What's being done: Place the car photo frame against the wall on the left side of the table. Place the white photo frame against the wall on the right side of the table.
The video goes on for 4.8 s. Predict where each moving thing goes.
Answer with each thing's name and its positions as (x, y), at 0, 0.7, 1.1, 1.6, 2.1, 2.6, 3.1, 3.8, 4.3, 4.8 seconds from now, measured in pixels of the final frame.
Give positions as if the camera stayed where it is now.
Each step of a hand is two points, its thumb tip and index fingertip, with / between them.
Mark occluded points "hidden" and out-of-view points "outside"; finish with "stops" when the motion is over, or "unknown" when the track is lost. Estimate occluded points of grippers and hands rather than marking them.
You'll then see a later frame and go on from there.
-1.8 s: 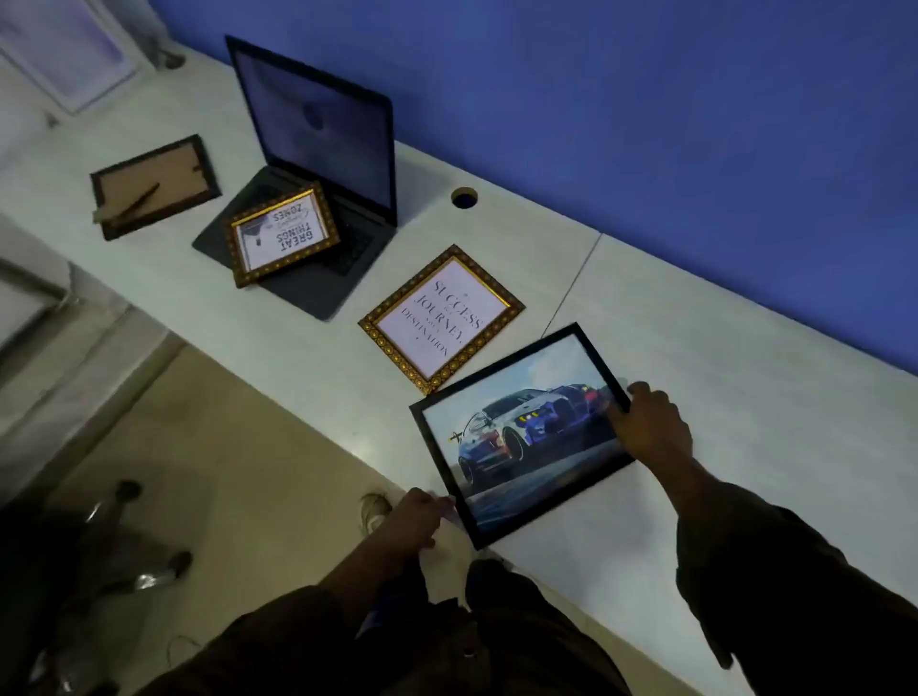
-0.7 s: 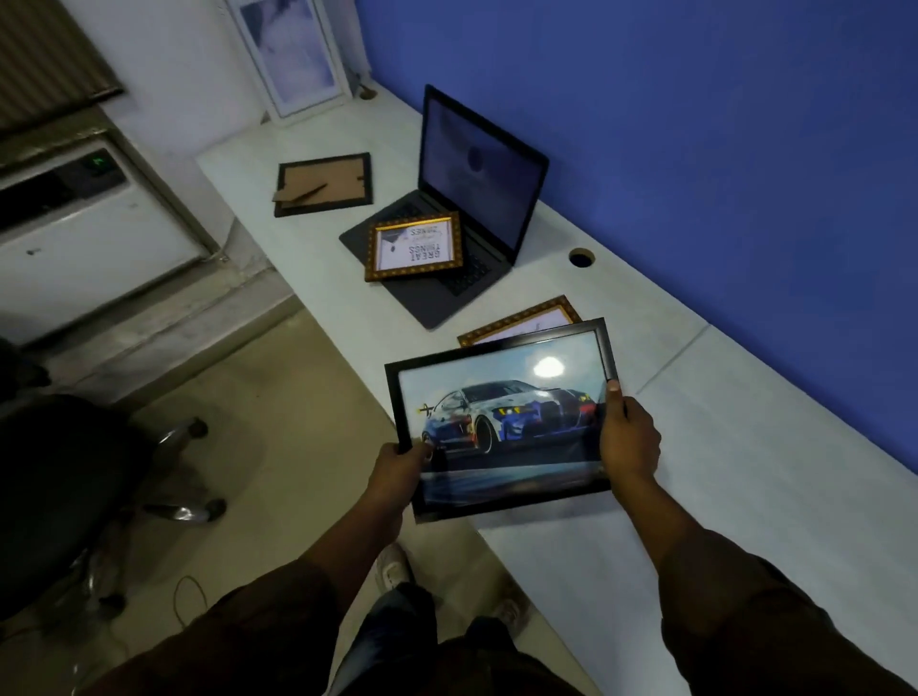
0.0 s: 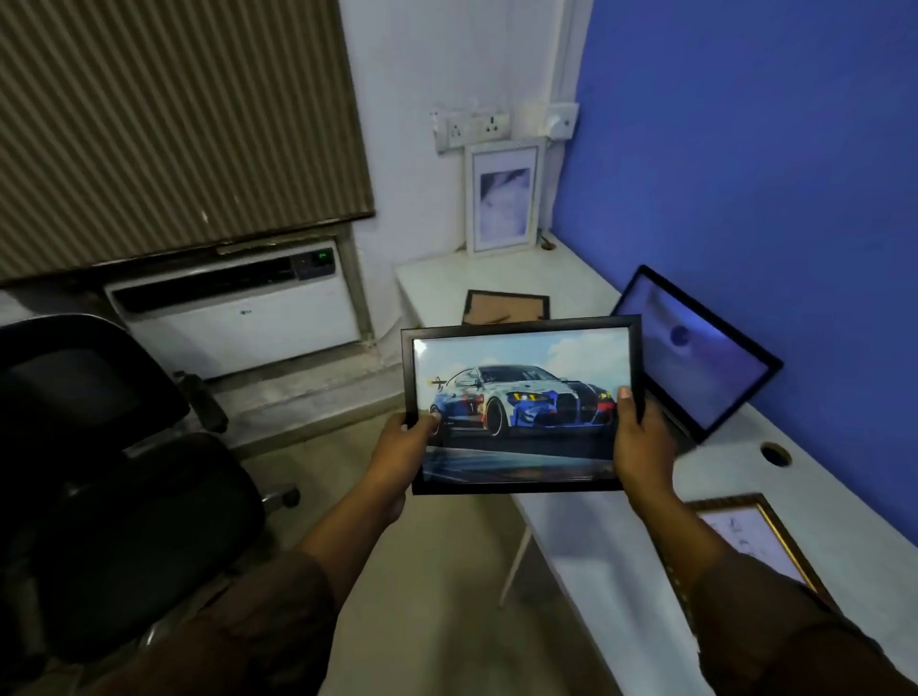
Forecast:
black-framed car photo: (522, 408) (490, 239) (528, 204) (574, 214) (608, 235) (619, 241) (621, 243) stops
white patterned 'Small Steps' photo frame: (503, 198) (503, 198) (503, 198) (503, 198) (503, 198) (503, 198) (503, 198) (503, 198) (505, 208) (538, 189)
left hand: (437, 408)/(433, 411) (438, 241)/(426, 234) (481, 205)/(471, 202) (538, 204)/(538, 207) (578, 220)/(575, 224) (588, 226)/(587, 226) (586, 231)/(577, 233) (474, 239)/(464, 244) (470, 211)/(472, 214) (495, 157)/(495, 163)
right hand: (627, 386)/(627, 389) (557, 239)/(565, 252) (578, 206)/(593, 213) (606, 222)/(621, 237) (630, 246)/(647, 264) (639, 252)/(655, 270) (628, 263)/(648, 284) (532, 210)/(542, 221) (527, 196)/(536, 192) (546, 199)/(549, 197)

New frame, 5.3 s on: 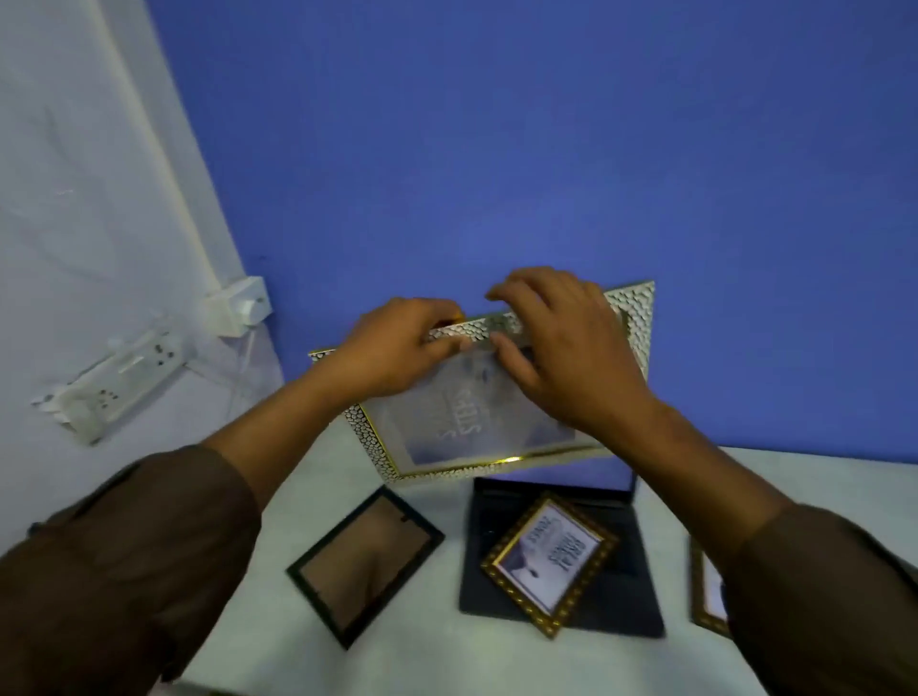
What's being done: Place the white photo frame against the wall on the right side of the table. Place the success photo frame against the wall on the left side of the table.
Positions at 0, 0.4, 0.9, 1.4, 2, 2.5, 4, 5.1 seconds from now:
white patterned 'Small Steps' photo frame: (488, 390) (758, 466) (808, 369) (784, 361) (778, 370) (767, 380) (771, 383) hidden
gold 'Success is a Journey' photo frame: (711, 588) (711, 588) (711, 588) (711, 588) (711, 588) (711, 588) (745, 601) (350, 600)
left hand: (470, 336)/(462, 336) (736, 391)/(739, 362) (734, 442)/(723, 450) (713, 400)/(714, 405) (712, 394)/(703, 392) (704, 399)/(700, 404) (710, 576)/(721, 585) (280, 677)/(288, 679)
right hand: (497, 334)/(498, 303) (769, 391)/(794, 398) outside/(917, 371) (884, 378)/(860, 390) (844, 386)/(831, 398) (821, 400)/(810, 409) (812, 561)/(818, 582) (398, 542)/(397, 545)

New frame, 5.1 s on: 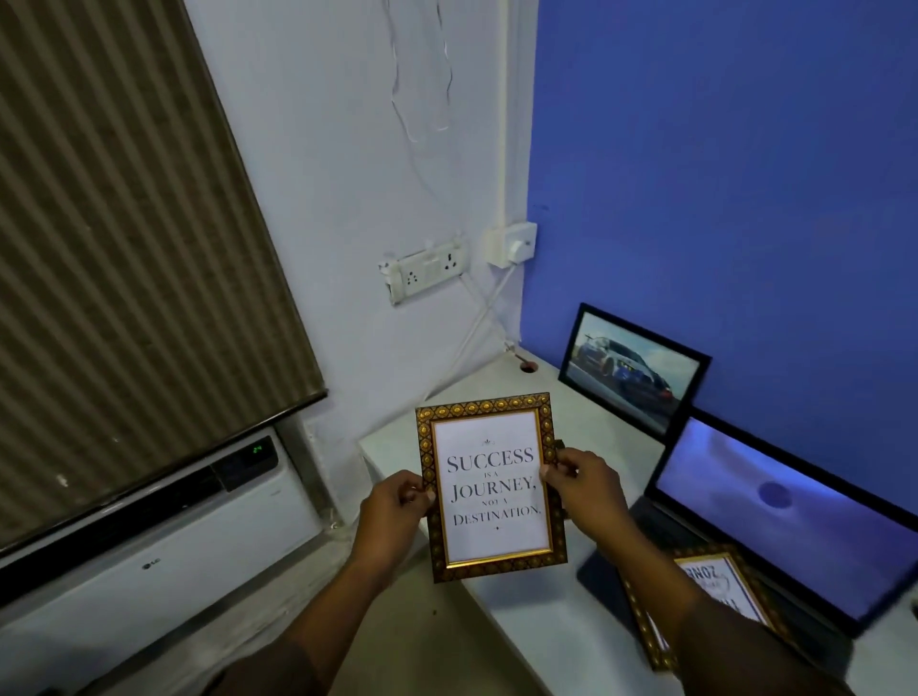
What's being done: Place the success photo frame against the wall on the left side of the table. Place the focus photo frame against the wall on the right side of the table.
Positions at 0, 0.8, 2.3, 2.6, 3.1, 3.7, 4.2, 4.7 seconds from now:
gold 'Success is a Journey' photo frame: (491, 487) (471, 399) (439, 357) stops
dark 'Stay Focused' photo frame: (527, 484) (527, 484) (527, 484) (527, 484) (527, 484) (523, 492) (511, 490) (529, 447)
left hand: (430, 492)/(434, 496) (432, 409)/(434, 416) (416, 377)/(411, 383) (421, 385)/(412, 393) (466, 456)/(453, 462) (491, 443)/(480, 434) (489, 450)/(478, 455) (518, 432)/(500, 420)
right hand: (543, 467)/(541, 469) (500, 385)/(506, 382) (471, 357)/(483, 350) (481, 390)/(493, 384) (525, 484)/(537, 472) (526, 503)/(545, 507) (524, 479)/(544, 508) (546, 441)/(536, 447)

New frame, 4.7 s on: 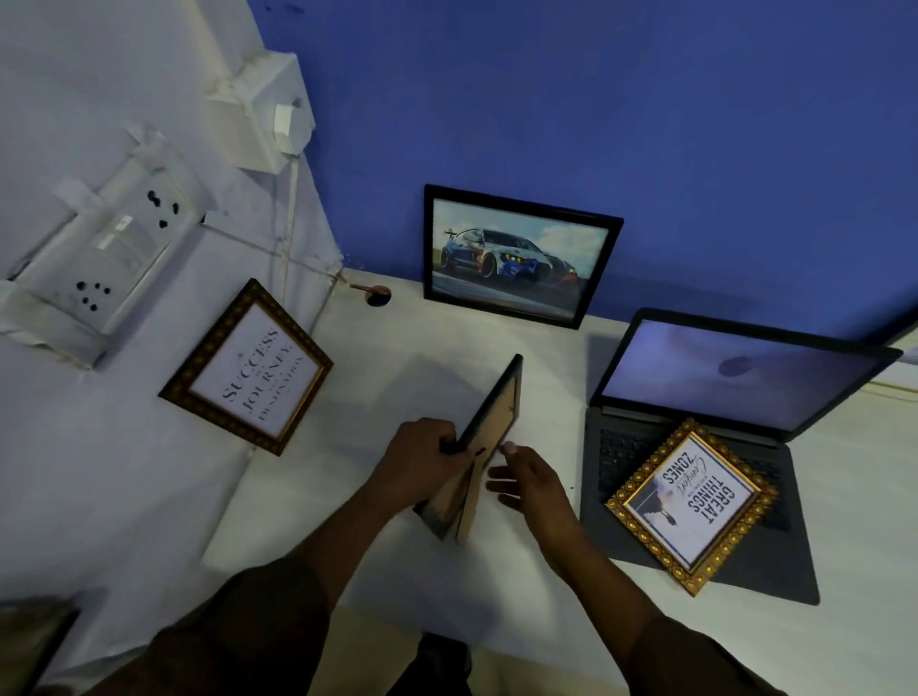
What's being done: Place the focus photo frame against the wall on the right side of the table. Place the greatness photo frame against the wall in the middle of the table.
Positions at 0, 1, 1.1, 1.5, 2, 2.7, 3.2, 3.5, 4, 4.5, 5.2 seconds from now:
dark 'Stay Focused' photo frame: (478, 452) outside outside outside outside outside outside outside stops
gold 'Great Things' photo frame: (691, 504) (691, 504) (691, 504) (691, 504) (691, 504) (691, 504) (691, 504) (691, 504) (697, 505) (682, 497) (670, 513)
left hand: (465, 455)/(438, 461) outside/(907, 538) outside outside outside (917, 448)/outside (894, 488)/(861, 502) (852, 515)/(830, 514) (692, 538)/(683, 533) (724, 572)/(678, 527) (679, 496)/(658, 494)
right hand: (508, 446)/(493, 455) outside outside outside outside outside outside outside (772, 546)/(756, 538) (726, 548)/(717, 532) (790, 492)/(759, 479)

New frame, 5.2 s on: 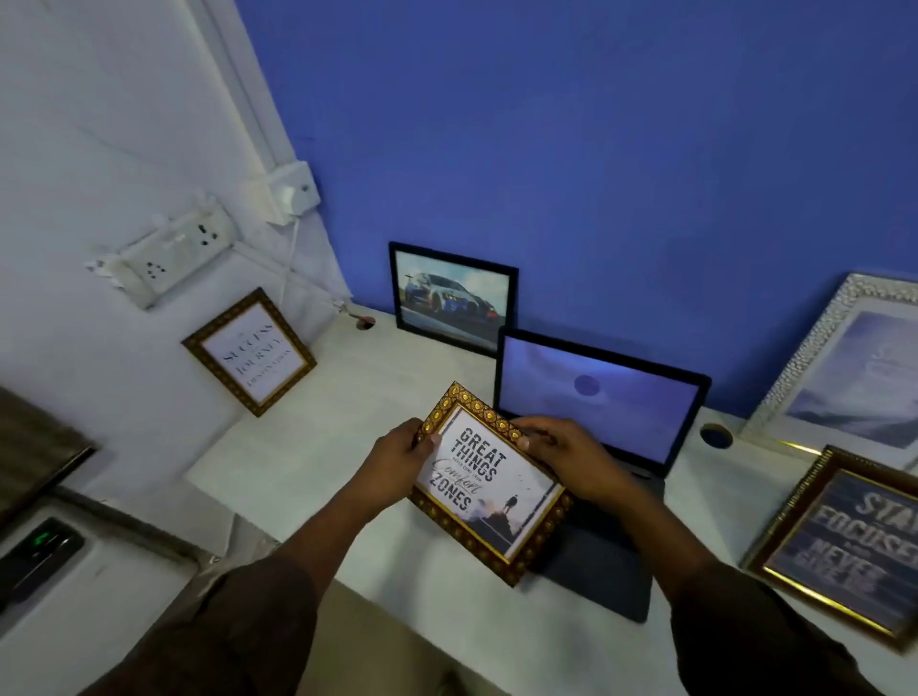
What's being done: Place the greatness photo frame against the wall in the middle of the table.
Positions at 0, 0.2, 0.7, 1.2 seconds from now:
gold 'Great Things' photo frame: (485, 481) (460, 440) (413, 454) (371, 411)
left hand: (436, 428)/(438, 436) (392, 421)/(407, 423) (320, 422)/(385, 435) (290, 380)/(332, 397)
right hand: (520, 440)/(505, 431) (524, 387)/(515, 386) (462, 388)/(443, 408) (394, 349)/(386, 371)

